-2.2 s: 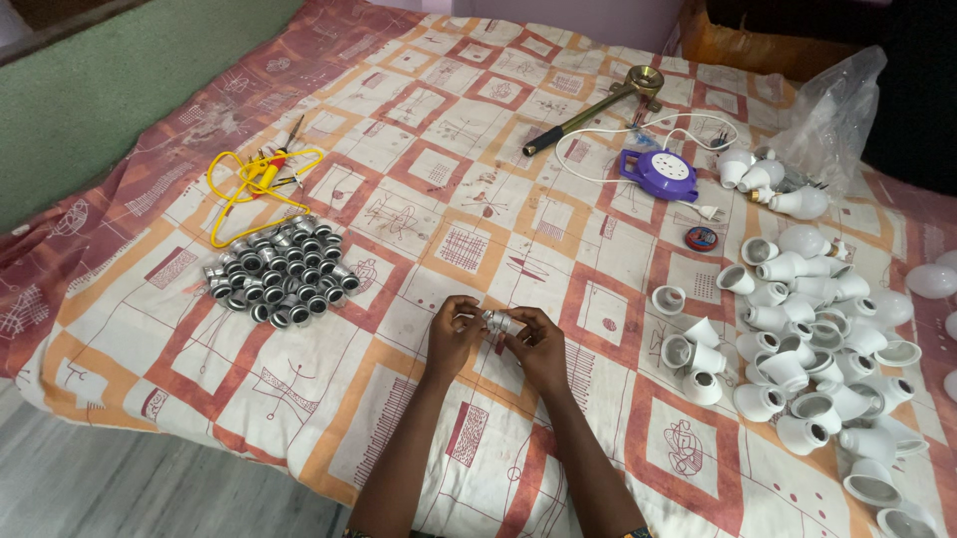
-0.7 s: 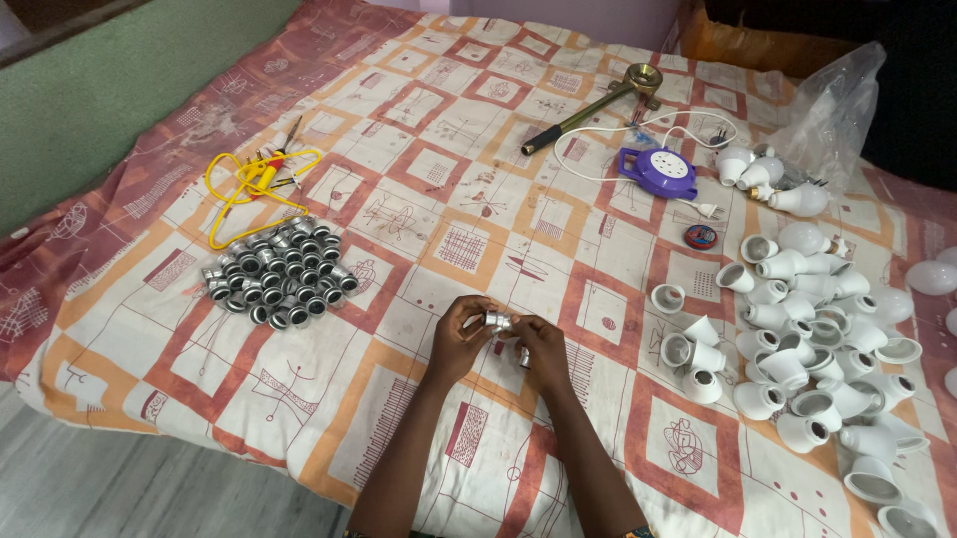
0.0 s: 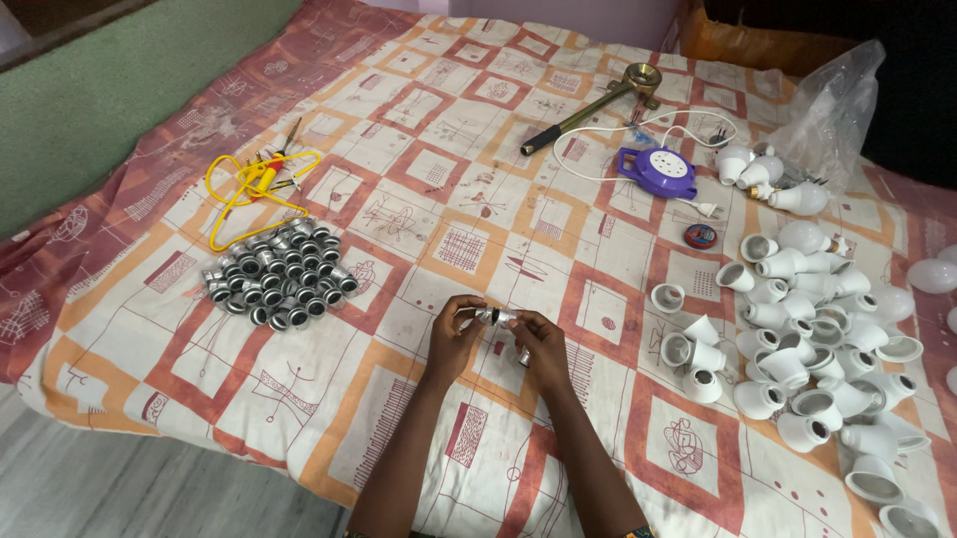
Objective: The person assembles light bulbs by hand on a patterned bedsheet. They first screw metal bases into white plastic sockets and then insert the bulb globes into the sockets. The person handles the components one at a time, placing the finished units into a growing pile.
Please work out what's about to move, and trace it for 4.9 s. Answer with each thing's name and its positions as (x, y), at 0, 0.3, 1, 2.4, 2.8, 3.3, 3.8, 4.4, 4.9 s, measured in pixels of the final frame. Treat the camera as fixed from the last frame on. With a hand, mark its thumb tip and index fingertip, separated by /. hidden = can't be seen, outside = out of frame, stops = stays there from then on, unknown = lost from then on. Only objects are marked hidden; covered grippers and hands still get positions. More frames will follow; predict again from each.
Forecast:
left hand: (487, 319)/(481, 304) (486, 318)/(480, 303) (487, 321)/(481, 304) (489, 326)/(486, 306) (488, 322)/(482, 305) (488, 322)/(483, 304) (490, 327)/(484, 306) (497, 331)/(491, 309) (500, 333)/(498, 310)
right hand: (512, 325)/(510, 316) (508, 326)/(508, 318) (502, 331)/(505, 322) (500, 338)/(510, 319) (501, 338)/(512, 318) (502, 341)/(505, 322) (495, 339)/(509, 317) (509, 324)/(504, 331) (506, 329)/(507, 310)

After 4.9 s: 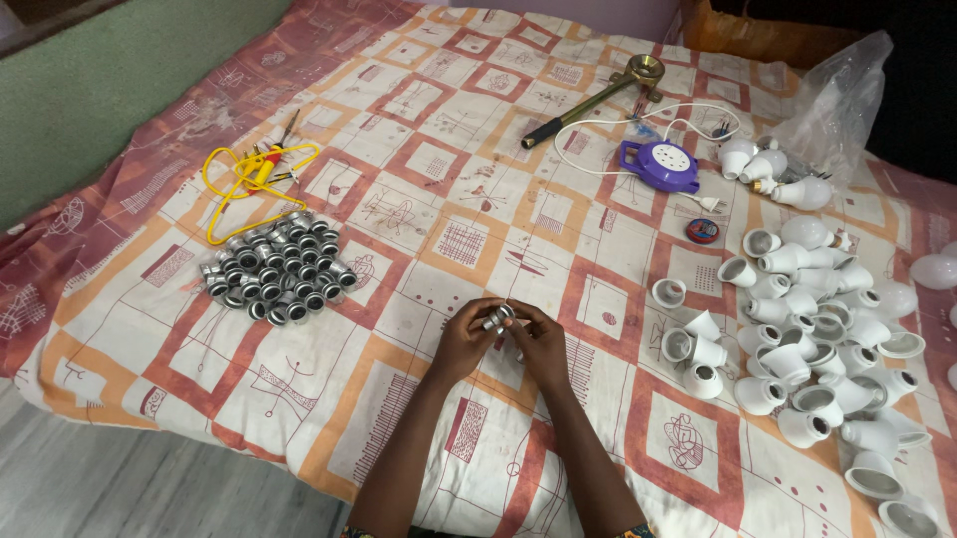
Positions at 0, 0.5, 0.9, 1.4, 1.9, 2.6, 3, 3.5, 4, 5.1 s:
silver metal bulb base: (492, 324) (480, 331) (449, 312) (387, 285) (379, 261) (371, 263) (363, 270) hidden hidden hidden
silver metal bulb base: (505, 312) (483, 310) (460, 301) (405, 265) (354, 232) (347, 222) (347, 222) hidden hidden hidden
silver metal bulb base: (520, 354) (516, 382) (504, 380) (504, 380) (504, 380) (504, 380) hidden hidden hidden hidden
left hand: (501, 327)/(499, 304) (476, 309)/(484, 298) (464, 302)/(460, 294) (393, 281)/(394, 274) (368, 241)/(367, 238) (382, 229)/(387, 219) (419, 254)/(398, 226) (373, 241)/(353, 223) (397, 237)/(395, 224) (328, 261)/(310, 239)
right hand: (507, 323)/(509, 304) (562, 301)/(528, 309) (482, 334)/(485, 334) (490, 334)/(490, 338) (483, 337)/(484, 340) (481, 338)/(483, 341) (482, 341)/(482, 344) (480, 339)/(482, 343) (483, 336)/(484, 342) (538, 313)/(528, 328)

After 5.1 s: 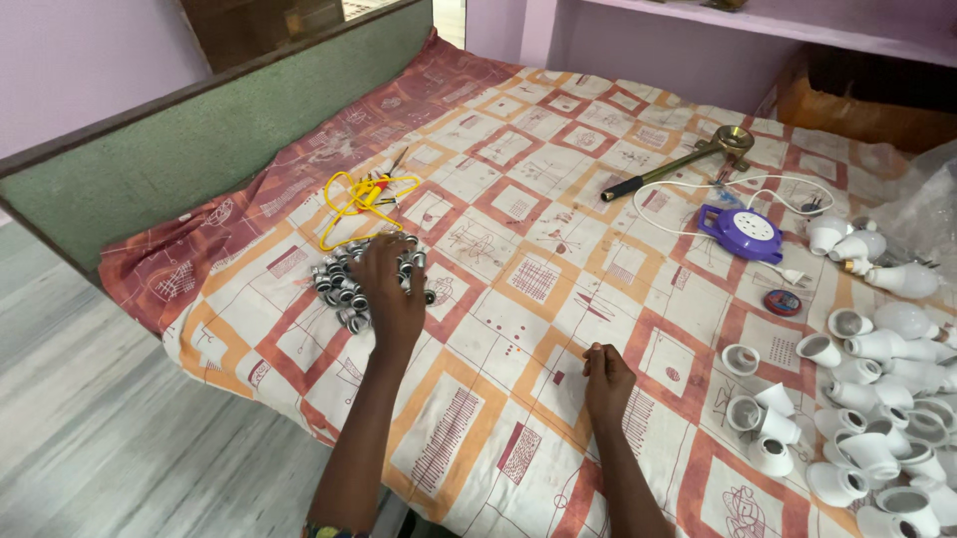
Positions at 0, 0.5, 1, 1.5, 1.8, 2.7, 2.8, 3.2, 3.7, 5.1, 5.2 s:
left hand: (418, 266)/(407, 245) (387, 445)/(396, 421) (488, 521)/(507, 493) outside/(530, 508) (521, 505)/(540, 477) (416, 356)/(408, 335) (418, 357)/(408, 333) (424, 348)/(405, 321) (426, 350)/(409, 325) (420, 354)/(407, 331) (420, 355)/(408, 332)
right hand: (597, 346)/(585, 359) (588, 348)/(580, 362) (594, 343)/(587, 359) (596, 345)/(588, 360) (593, 344)/(586, 358) (588, 349)/(584, 363) (588, 349)/(582, 362) (574, 351)/(573, 358) (550, 363)/(553, 363) (558, 381)/(541, 372) (558, 380)/(541, 372)

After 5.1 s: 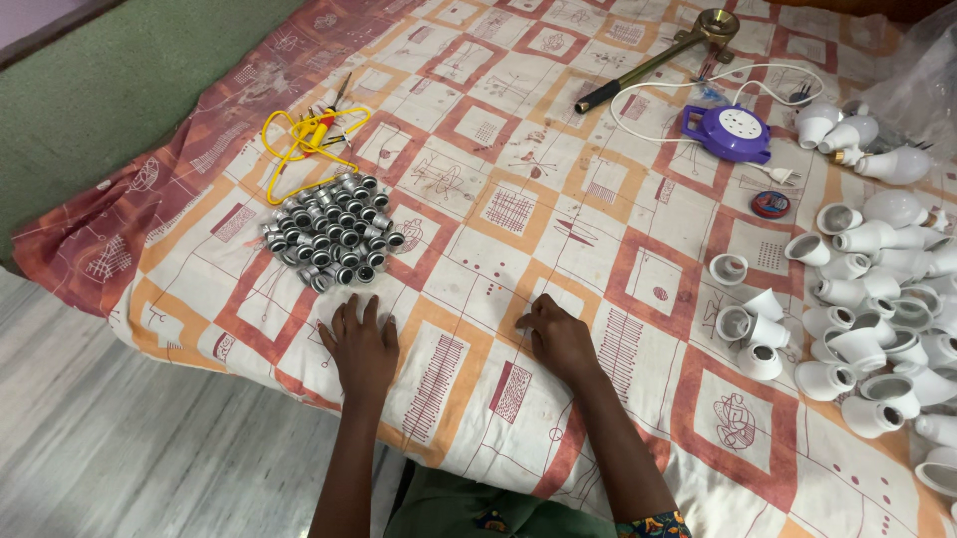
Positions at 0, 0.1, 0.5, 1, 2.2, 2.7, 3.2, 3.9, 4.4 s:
right hand: (538, 333)/(520, 326) (538, 333)/(520, 326) (550, 319)/(532, 310) (559, 324)/(539, 296) (563, 329)/(541, 320) (575, 318)/(556, 295) (548, 315)/(529, 324) (541, 324)/(528, 311) (574, 321)/(565, 297)

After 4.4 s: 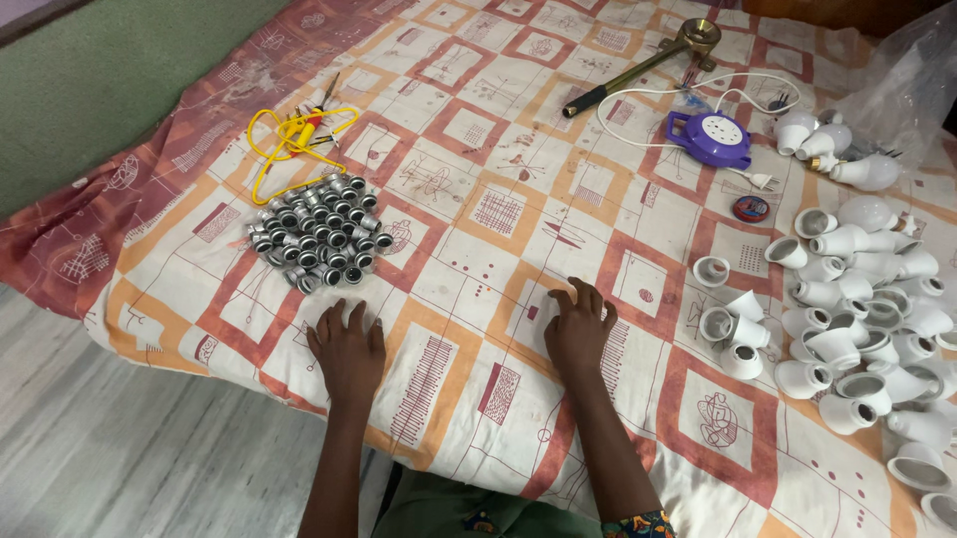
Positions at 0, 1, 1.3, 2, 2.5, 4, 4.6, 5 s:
right hand: (561, 324)/(552, 300) (545, 324)/(537, 322) (544, 329)/(527, 310) (532, 321)/(522, 292) (536, 327)/(525, 327) (517, 334)/(505, 310) (554, 317)/(548, 306) (533, 334)/(504, 311)

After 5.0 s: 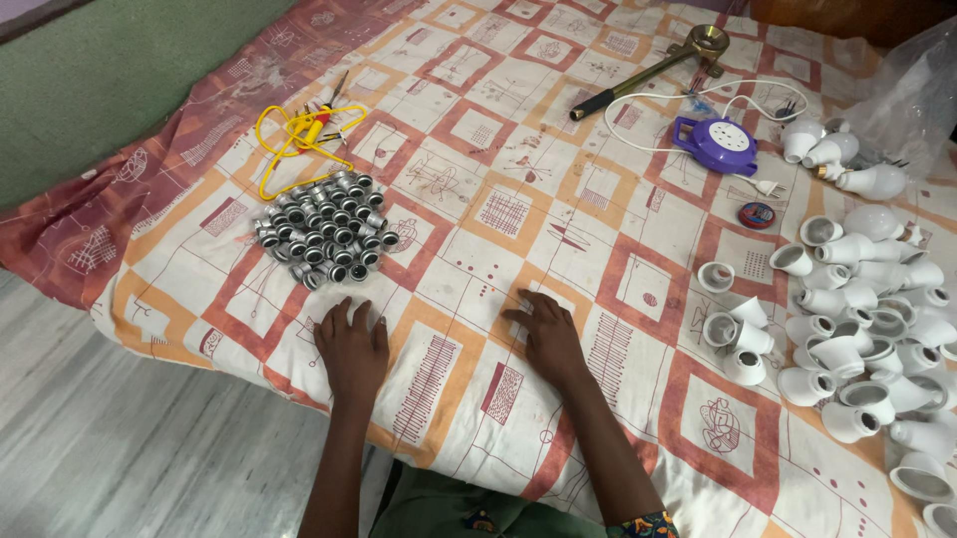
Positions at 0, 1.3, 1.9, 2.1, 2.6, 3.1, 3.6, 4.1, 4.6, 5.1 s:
white plastic socket: (721, 330) (713, 336) (694, 310) (682, 302) (672, 299) (649, 304) (630, 282) (621, 286) (617, 290) (623, 304)
white plastic socket: (755, 339) hidden (689, 336) (686, 329) (682, 335) (684, 327) (684, 331) (693, 341) stops
white plastic socket: (751, 312) (746, 317) (726, 318) (720, 319) (702, 320) (707, 320) (711, 329) (718, 335) (746, 328) (729, 334)
left hand: (381, 325)/(367, 305) (520, 344)/(516, 319) (664, 326)/(668, 287) (668, 337)/(678, 300) (672, 330)/(676, 307) (651, 327)/(654, 302) (635, 295)/(631, 256) (626, 300)/(627, 269) (620, 305)/(633, 278) (637, 330)/(636, 271)
right hand: (536, 335)/(508, 312) (703, 340)/(726, 310) (684, 349)/(699, 308) (676, 346)/(695, 305) (679, 338)/(694, 306) (683, 331)/(699, 311) (681, 332)/(704, 320) (702, 332)/(712, 323) (724, 329)/(744, 316) (716, 335)/(733, 324)

